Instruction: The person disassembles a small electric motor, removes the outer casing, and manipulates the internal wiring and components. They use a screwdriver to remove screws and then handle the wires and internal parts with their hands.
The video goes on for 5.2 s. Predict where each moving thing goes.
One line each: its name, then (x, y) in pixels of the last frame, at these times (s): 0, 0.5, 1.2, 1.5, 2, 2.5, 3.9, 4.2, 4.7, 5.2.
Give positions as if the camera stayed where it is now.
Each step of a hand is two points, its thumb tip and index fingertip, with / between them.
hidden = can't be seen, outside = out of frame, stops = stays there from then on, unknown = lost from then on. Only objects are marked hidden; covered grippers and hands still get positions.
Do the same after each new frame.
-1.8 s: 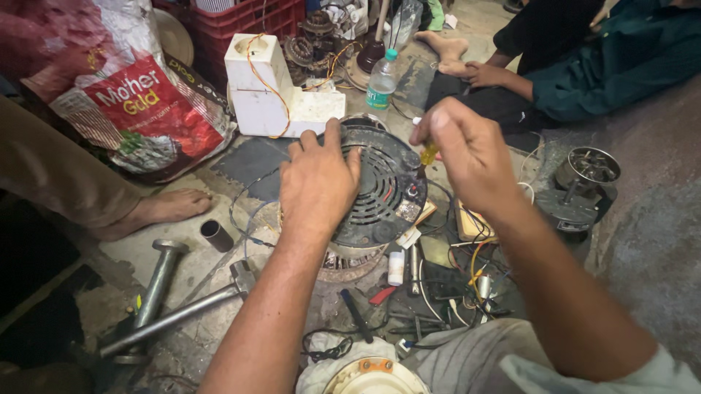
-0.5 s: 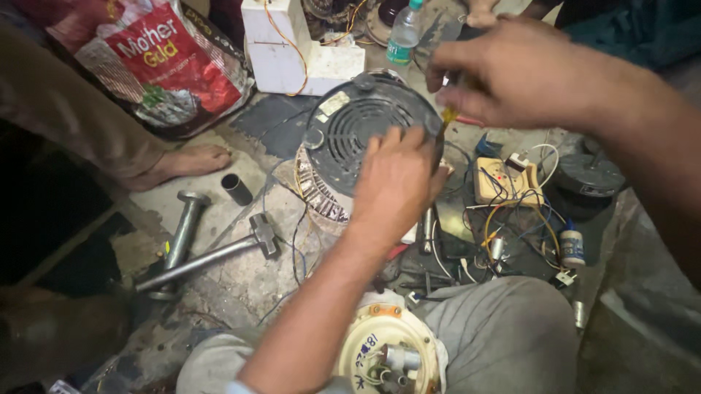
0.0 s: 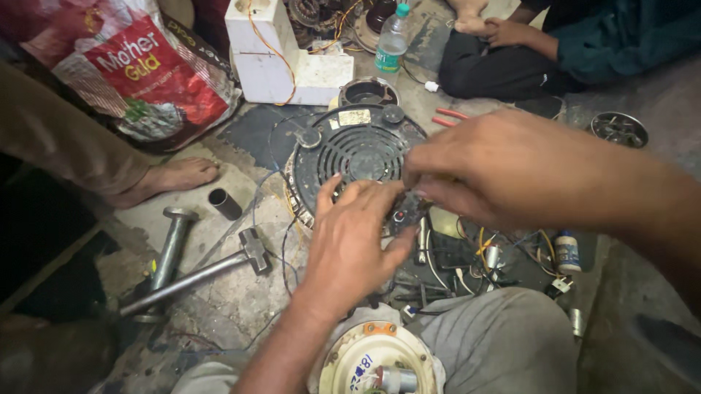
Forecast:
yellow-handled screwdriver: (501, 239) (524, 294) (609, 155) (558, 103) (516, 114) (485, 126) (501, 134) (480, 148) (480, 145) (492, 117)
black round vented cover: (361, 167) (402, 237) (429, 219) (438, 197) (419, 201) (400, 214) (398, 216) (402, 225) (401, 214) (407, 211)
cream motor housing with wiring: (361, 188) (400, 258) (426, 240) (435, 218) (418, 222) (400, 235) (397, 237) (401, 246) (401, 234) (407, 231)
left hand: (408, 233)/(399, 189) (485, 310)/(474, 296) (513, 274)/(489, 264) (525, 251)/(506, 245) (437, 143)/(450, 122) (406, 145)/(418, 122) (399, 142)/(418, 130) (403, 154)/(420, 138) (404, 143)/(420, 128) (410, 139)/(428, 126)
right hand: (426, 203)/(422, 179) (520, 324)/(510, 261) (614, 146)/(627, 85) (563, 104)/(571, 51) (522, 76)/(497, 77) (480, 96)/(482, 74) (487, 133)/(511, 109) (487, 136)/(485, 114) (491, 57)/(462, 68) (499, 128)/(471, 96)

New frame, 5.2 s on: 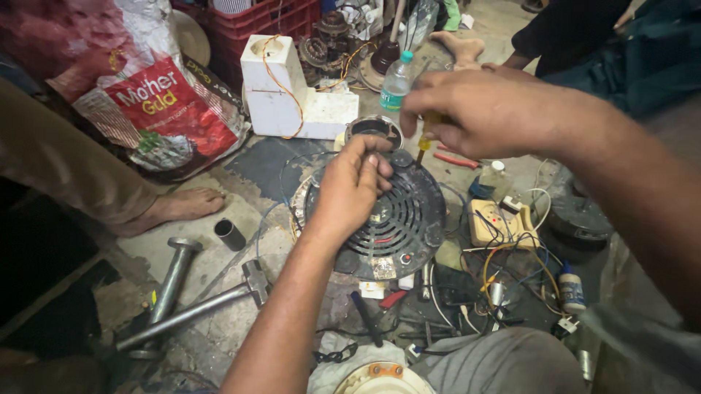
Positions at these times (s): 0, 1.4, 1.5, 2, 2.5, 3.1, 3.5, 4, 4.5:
yellow-handled screwdriver: (427, 137) (501, 90) (447, 115) (321, 152) (321, 153) (303, 156) (303, 154) (338, 153) (378, 153)
black round vented cover: (376, 214) (391, 232) (386, 231) (359, 219) (360, 224) (357, 224) (357, 221) (363, 227) (367, 232)
cream motor housing with wiring: (376, 231) (392, 250) (387, 249) (358, 236) (360, 241) (356, 241) (357, 238) (362, 244) (366, 248)
left hand: (375, 157)/(389, 147) (407, 163)/(395, 159) (345, 144)/(346, 160) (305, 204)/(309, 161) (309, 208)/(313, 170) (308, 210)/(294, 165) (308, 206)/(299, 166) (325, 205)/(309, 168) (314, 181)/(313, 175)
right hand: (432, 144)/(412, 122) (512, 90)/(519, 66) (457, 111)/(463, 91) (316, 147)/(329, 135) (306, 154)/(328, 139) (295, 162)/(286, 137) (298, 158)/(283, 140) (309, 152)/(307, 134) (393, 152)/(395, 128)

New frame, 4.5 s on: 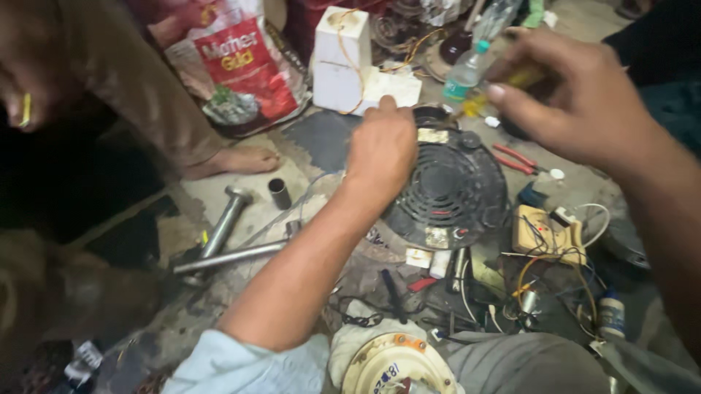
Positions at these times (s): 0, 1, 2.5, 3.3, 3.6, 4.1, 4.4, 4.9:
yellow-handled screwdriver: (482, 101) (503, 132) hidden (354, 199) (383, 193) (430, 183) (546, 213) (569, 164)
black round vented cover: (440, 186) (439, 180) (393, 192) (379, 209) (397, 204) (441, 200) (473, 198) (482, 204)
cream motor housing with wiring: (436, 201) (438, 199) (425, 204) (421, 211) (423, 207) (426, 205) (435, 198) (435, 198)
left hand: (401, 130)/(401, 124) (412, 152)/(416, 148) (367, 239)/(357, 192) (343, 225)/(351, 205) (362, 230)/(364, 216) (386, 228)/(385, 214) (403, 203)/(387, 199) (381, 221)/(400, 216)
right hand: (499, 101)/(505, 78) (526, 110)/(535, 116) (350, 164)/(332, 157) (349, 216)/(331, 187) (359, 215)/(359, 194) (447, 182)/(432, 147) (555, 194)/(550, 170) (495, 242)/(516, 225)

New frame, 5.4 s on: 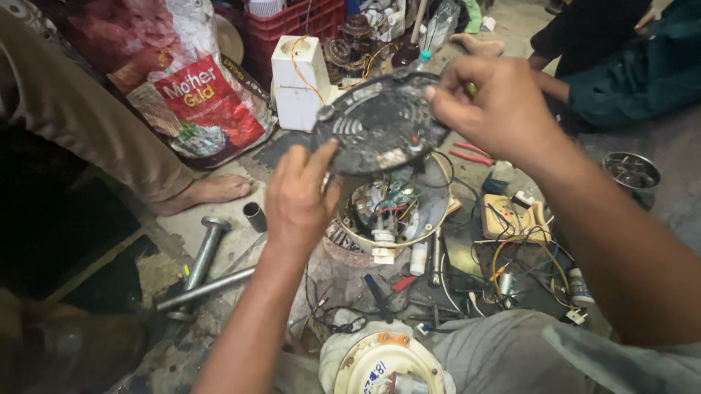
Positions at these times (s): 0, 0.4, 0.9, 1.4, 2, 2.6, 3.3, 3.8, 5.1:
yellow-handled screwdriver: (471, 90) (461, 201) (455, 272) (433, 294) (397, 327) hidden hidden hidden hidden
black round vented cover: (383, 123) (293, 130) (329, 176) (319, 247) stops
cream motor housing with wiring: (390, 197) (390, 197) (390, 197) (390, 197) (390, 197) (390, 197) (390, 197) (415, 283) (371, 177)
left hand: (340, 177)/(332, 139) (279, 168)/(277, 176) (331, 194)/(323, 208) (421, 294)/(427, 280) (406, 331)/(403, 315) (350, 364)/(347, 353) (371, 180)/(360, 156) (356, 270)/(358, 241) (309, 186)/(303, 168)
right hand: (434, 92)/(449, 99) (468, 162)/(467, 170) (456, 229)/(447, 227) (413, 285)/(392, 288) (501, 264)/(492, 250) (547, 280)/(546, 282) (440, 180)/(443, 155) (451, 291)/(455, 258) (426, 175)/(407, 173)

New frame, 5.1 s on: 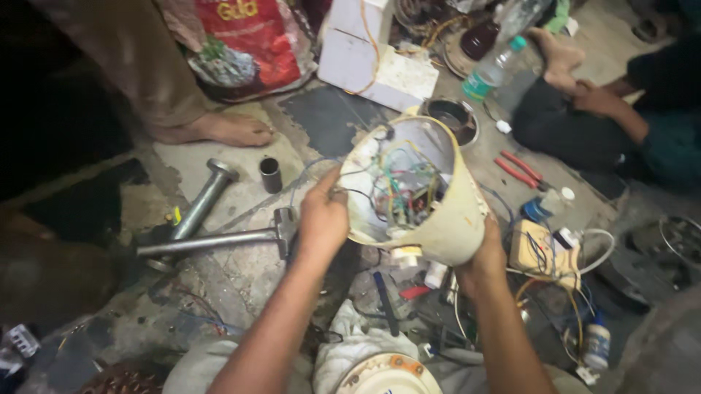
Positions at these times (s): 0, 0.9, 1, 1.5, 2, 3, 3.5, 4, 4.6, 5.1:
cream motor housing with wiring: (409, 186) (429, 207) (428, 207) (449, 223) (471, 237) (440, 245) stops
left hand: (342, 192)/(340, 164) (360, 200)/(359, 169) (361, 201)/(358, 168) (387, 213)/(379, 165) (504, 264)/(486, 217) (466, 252)/(441, 228) (464, 251)/(443, 225) (464, 249)/(445, 222) (469, 248)/(459, 218) (471, 251)/(467, 217)
right hand: (491, 216)/(463, 203) (492, 228)/(465, 216) (492, 229)/(465, 217) (499, 227)/(468, 208) (501, 234)/(482, 215) (506, 248)/(475, 228) (507, 245)/(473, 228) (508, 244)/(475, 227) stops

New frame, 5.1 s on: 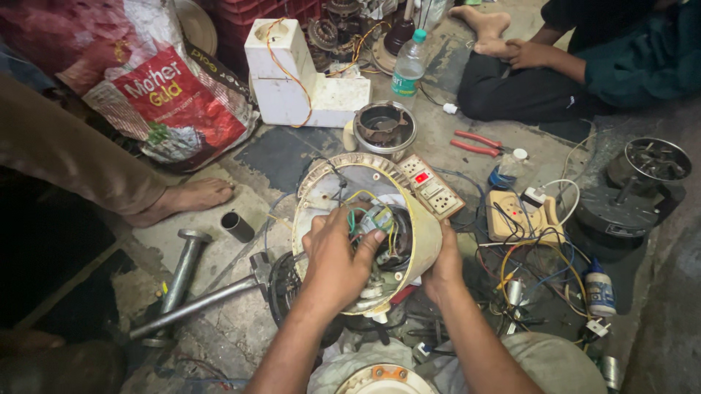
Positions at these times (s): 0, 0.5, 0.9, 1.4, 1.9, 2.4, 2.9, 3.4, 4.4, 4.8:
cream motor housing with wiring: (370, 235) (372, 233) (369, 234) (370, 236) (370, 236) (367, 228) (396, 208) (377, 219) (385, 216) (375, 257)
left hand: (379, 236)/(368, 206) (383, 234)/(377, 201) (380, 237)/(373, 203) (383, 237)/(374, 203) (385, 237)/(376, 202) (383, 227)/(375, 197) (381, 207)/(387, 176) (310, 257)/(329, 231) (416, 206)/(421, 191) (380, 243)/(382, 221)
right hand: (447, 219)/(421, 209) (448, 218)/(420, 211) (447, 218)/(421, 209) (446, 216)/(418, 209) (447, 216)/(420, 209) (445, 213)/(420, 211) (481, 185)/(477, 171) (371, 246)/(374, 217) (445, 224)/(438, 197) (441, 252)/(430, 230)

